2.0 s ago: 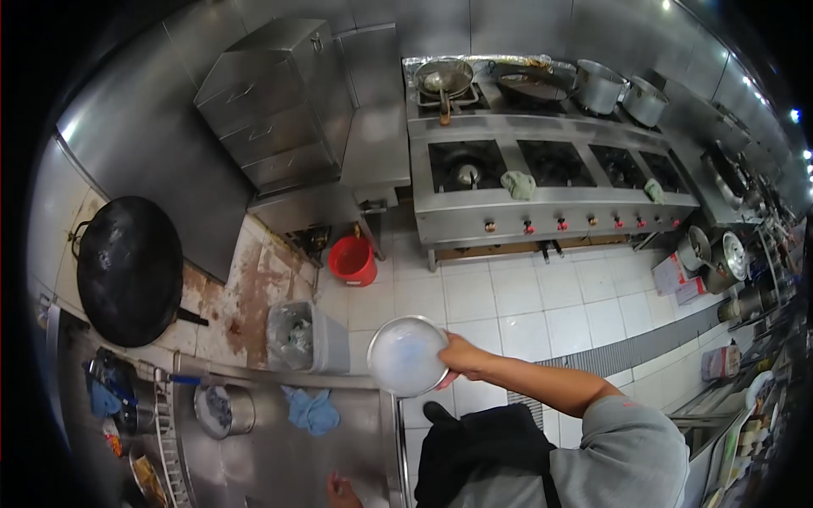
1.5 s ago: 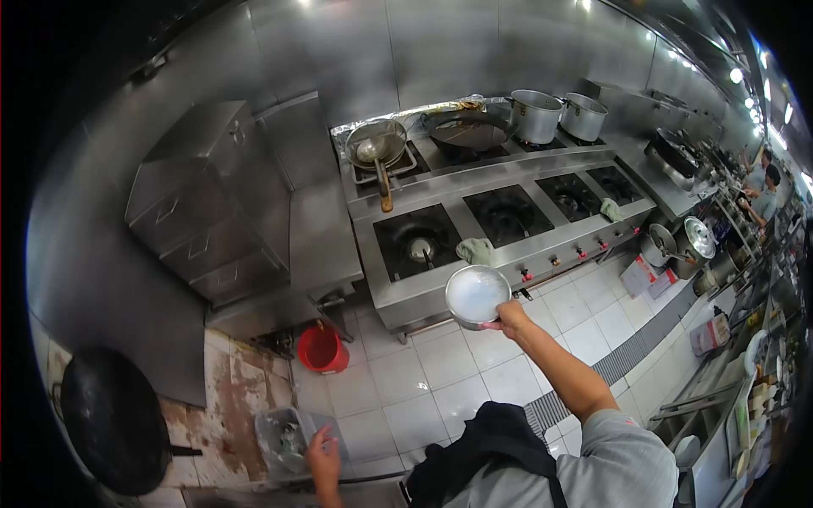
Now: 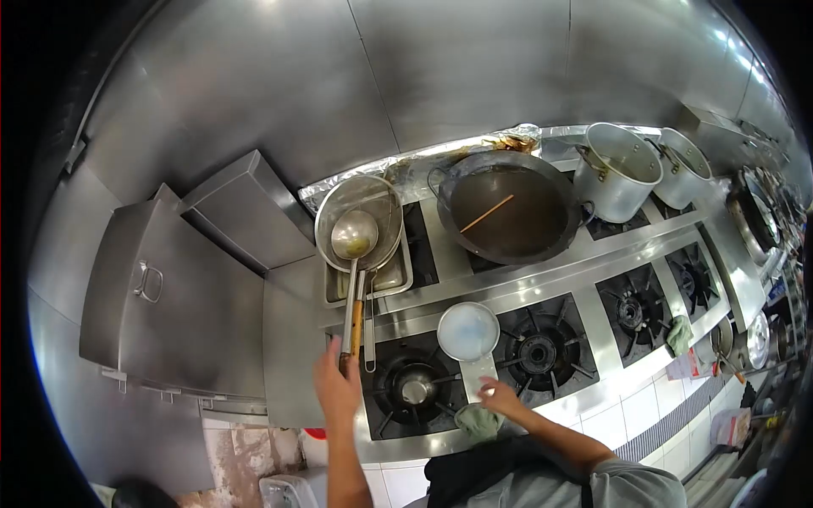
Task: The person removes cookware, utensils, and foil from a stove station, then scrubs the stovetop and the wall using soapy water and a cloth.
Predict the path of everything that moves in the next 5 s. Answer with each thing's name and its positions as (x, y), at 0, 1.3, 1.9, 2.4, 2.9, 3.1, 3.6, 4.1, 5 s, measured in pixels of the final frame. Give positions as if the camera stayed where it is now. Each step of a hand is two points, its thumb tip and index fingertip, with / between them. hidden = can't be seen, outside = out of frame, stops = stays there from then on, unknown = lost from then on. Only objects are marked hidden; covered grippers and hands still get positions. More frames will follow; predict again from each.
long steel ladle: (353, 254) (453, 193) (457, 188) (345, 251) stops
green cloth: (479, 420) (480, 422) (475, 421) (475, 420) (470, 401) (484, 400) (517, 408) (519, 415) (499, 432)
light green cloth: (680, 335) (680, 335) (680, 335) (680, 335) (680, 335) (680, 335) (680, 335) (678, 330) (674, 369)
left hand: (353, 358)/(340, 345) (436, 303)/(422, 288) (434, 307)/(418, 292) (340, 338)/(335, 334) (377, 359)/(373, 344) (477, 400)/(472, 387) (518, 405)/(504, 397) (525, 420)/(514, 411) (500, 434)/(493, 427)
right hand: (479, 386)/(483, 374) (485, 414)/(473, 407) (483, 413)/(474, 407) (481, 424)/(472, 405) (473, 409)/(472, 383) (486, 396)/(479, 373) (654, 348)/(657, 335) (677, 341)/(681, 328) (682, 370)/(680, 360)

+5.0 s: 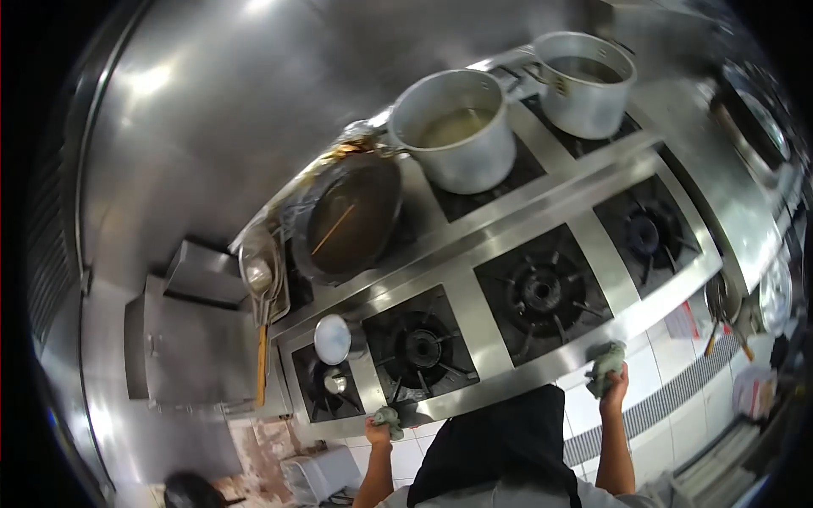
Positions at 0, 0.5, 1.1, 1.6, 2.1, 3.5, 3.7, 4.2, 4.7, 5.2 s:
large two-handled wok of oil: (347, 217) (347, 217) (349, 223) (355, 222) (356, 229) (520, 298) (576, 288) (650, 254) (655, 228) (651, 229)
green cloth: (386, 422) (272, 381) (280, 215) (288, 218) (290, 223) (412, 270) (476, 259) (584, 213) (599, 185) (596, 183)
light green cloth: (606, 367) (547, 329) (418, 210) (430, 209) (422, 212) (626, 307) (670, 296) (719, 272) (719, 248) (715, 253)
left hand: (386, 424)/(378, 417) (273, 387)/(270, 379) (276, 219)/(274, 209) (278, 204)/(288, 202) (288, 213)/(284, 210) (408, 258)/(399, 254) (472, 246)/(463, 243) (583, 200)/(578, 196) (597, 173)/(594, 169) (596, 171)/(590, 168)
right hand: (611, 373)/(613, 356) (556, 324)/(550, 314) (401, 199)/(415, 190) (408, 194)/(419, 195) (402, 199)/(409, 199) (636, 298)/(628, 294) (686, 287)/(679, 285) (732, 262)/(726, 263) (732, 236)/(726, 236) (730, 242)/(725, 242)

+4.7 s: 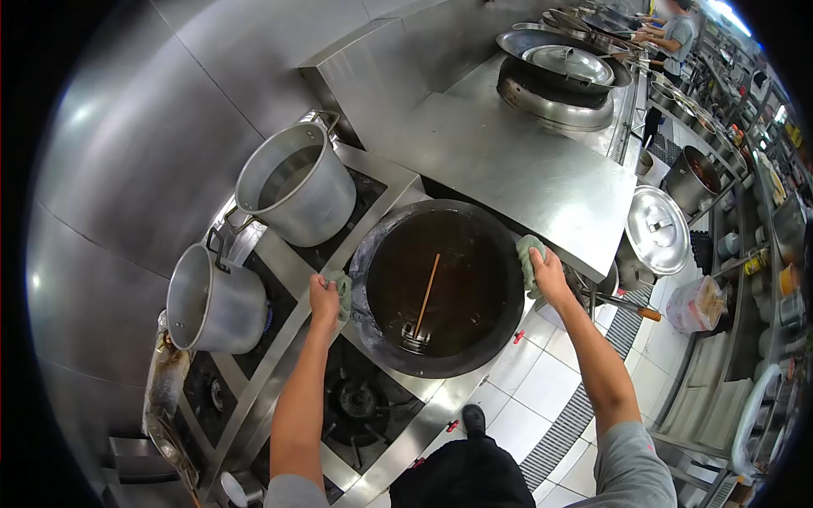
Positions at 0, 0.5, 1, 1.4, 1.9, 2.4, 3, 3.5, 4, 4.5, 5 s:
green cloth: (338, 293) (338, 291) (331, 285) (279, 358) (364, 504) outside outside outside outside outside outside
light green cloth: (530, 262) (530, 267) (534, 281) (533, 292) (530, 298) (547, 308) (421, 410) stops
stove gas valve knob: hidden hidden hidden hidden (479, 384) (479, 384) (479, 384) (482, 370) (479, 363) stops
left hand: (332, 282)/(324, 282) (332, 279)/(326, 279) (325, 276)/(318, 275) (263, 361)/(262, 365) (350, 504)/(345, 506) outside outside outside outside outside outside
right hand: (531, 248)/(527, 249) (533, 255)/(530, 256) (534, 266)/(533, 267) (533, 276)/(531, 276) (531, 282)/(534, 282) (551, 299)/(552, 297) (424, 423)/(429, 402) (476, 381)/(486, 358) (474, 374)/(482, 362) (478, 372)/(481, 368) (477, 378)/(477, 373)

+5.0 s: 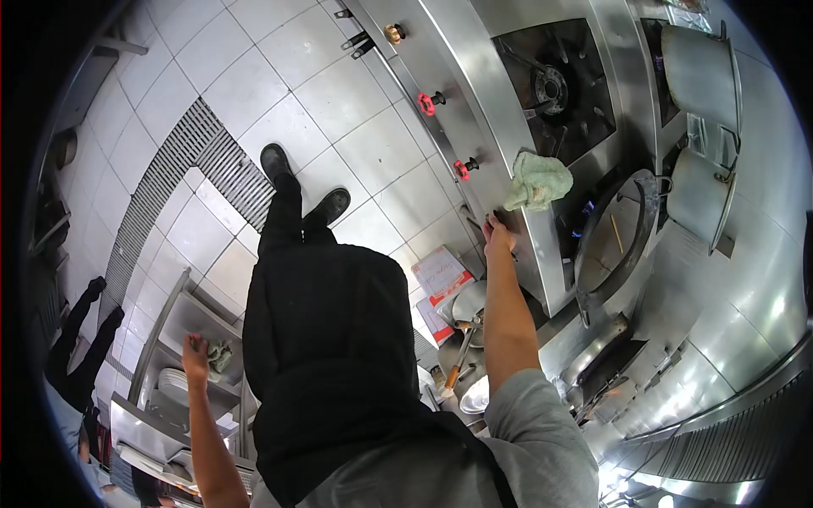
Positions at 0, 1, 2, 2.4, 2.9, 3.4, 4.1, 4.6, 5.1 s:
green cloth: (218, 357) (195, 313) (194, 291) (176, 270) (188, 276) (190, 277) (188, 269) (162, 224) hidden
left hand: (203, 342)/(197, 337) (185, 304)/(180, 297) (184, 284)/(178, 277) (163, 264)/(159, 257) (177, 267)/(173, 258) (178, 270)/(174, 261) (178, 264)/(174, 256) (154, 211)/(146, 203) unknown
right hand: (491, 215)/(494, 216) (491, 217)/(491, 217) (486, 229)/(487, 232) (497, 220)/(500, 222) (491, 220)/(500, 220) (491, 220)/(498, 221) (490, 219)/(495, 222) (367, 174)/(379, 165) outside

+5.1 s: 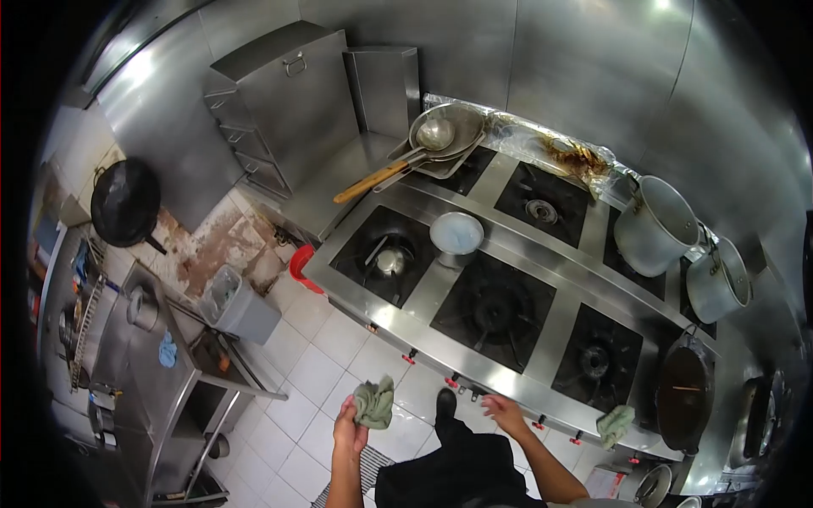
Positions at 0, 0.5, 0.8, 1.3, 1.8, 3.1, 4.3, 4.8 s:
long steel ladle: (427, 141) (427, 141) (427, 141) (427, 141) (415, 153) (644, 332) hidden (725, 438)
mesh strainer with wooden handle: (446, 133) (446, 133) (446, 133) (446, 133) (433, 144) (664, 312) hidden (732, 430)
rectangular steel tray: (443, 156) (443, 156) (443, 156) (433, 157) (428, 168) (645, 371) hidden (713, 451)
green cloth: (373, 403) (380, 297) stops
left hand: (354, 404)/(353, 393) (386, 306)/(377, 289) (331, 187)/(333, 189) (394, 163)/(392, 158) (376, 185)/(380, 188) (577, 357)/(581, 355) unknown
right hand: (487, 402)/(483, 399) (449, 283)/(446, 280) (432, 252)/(430, 256) (402, 237)/(404, 240) (406, 253)/(411, 254) outside/(680, 494) unknown

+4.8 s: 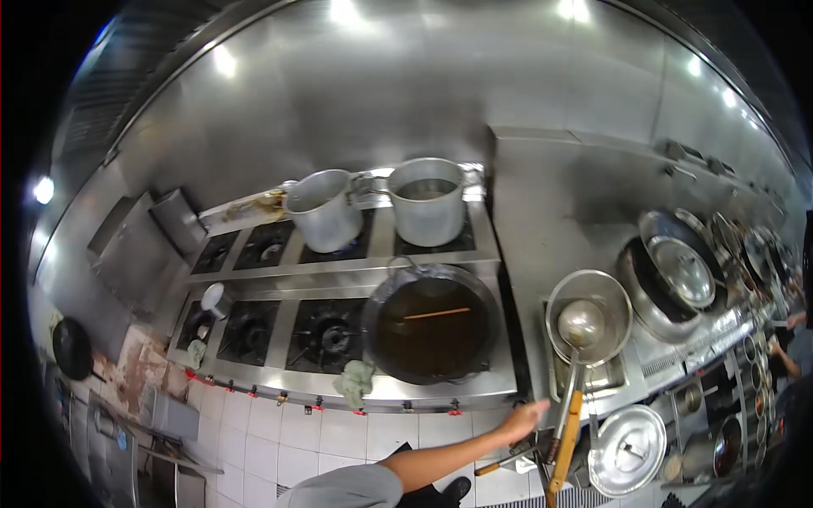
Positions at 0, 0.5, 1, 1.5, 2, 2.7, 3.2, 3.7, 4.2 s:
green cloth: (196, 353) (196, 353) (196, 353) (197, 352) (205, 343) (207, 346) (193, 340) (187, 337) (184, 336)
light green cloth: (356, 382) (356, 382) (356, 382) (309, 361) (234, 349) (256, 356) (261, 358) (227, 369) (227, 369)

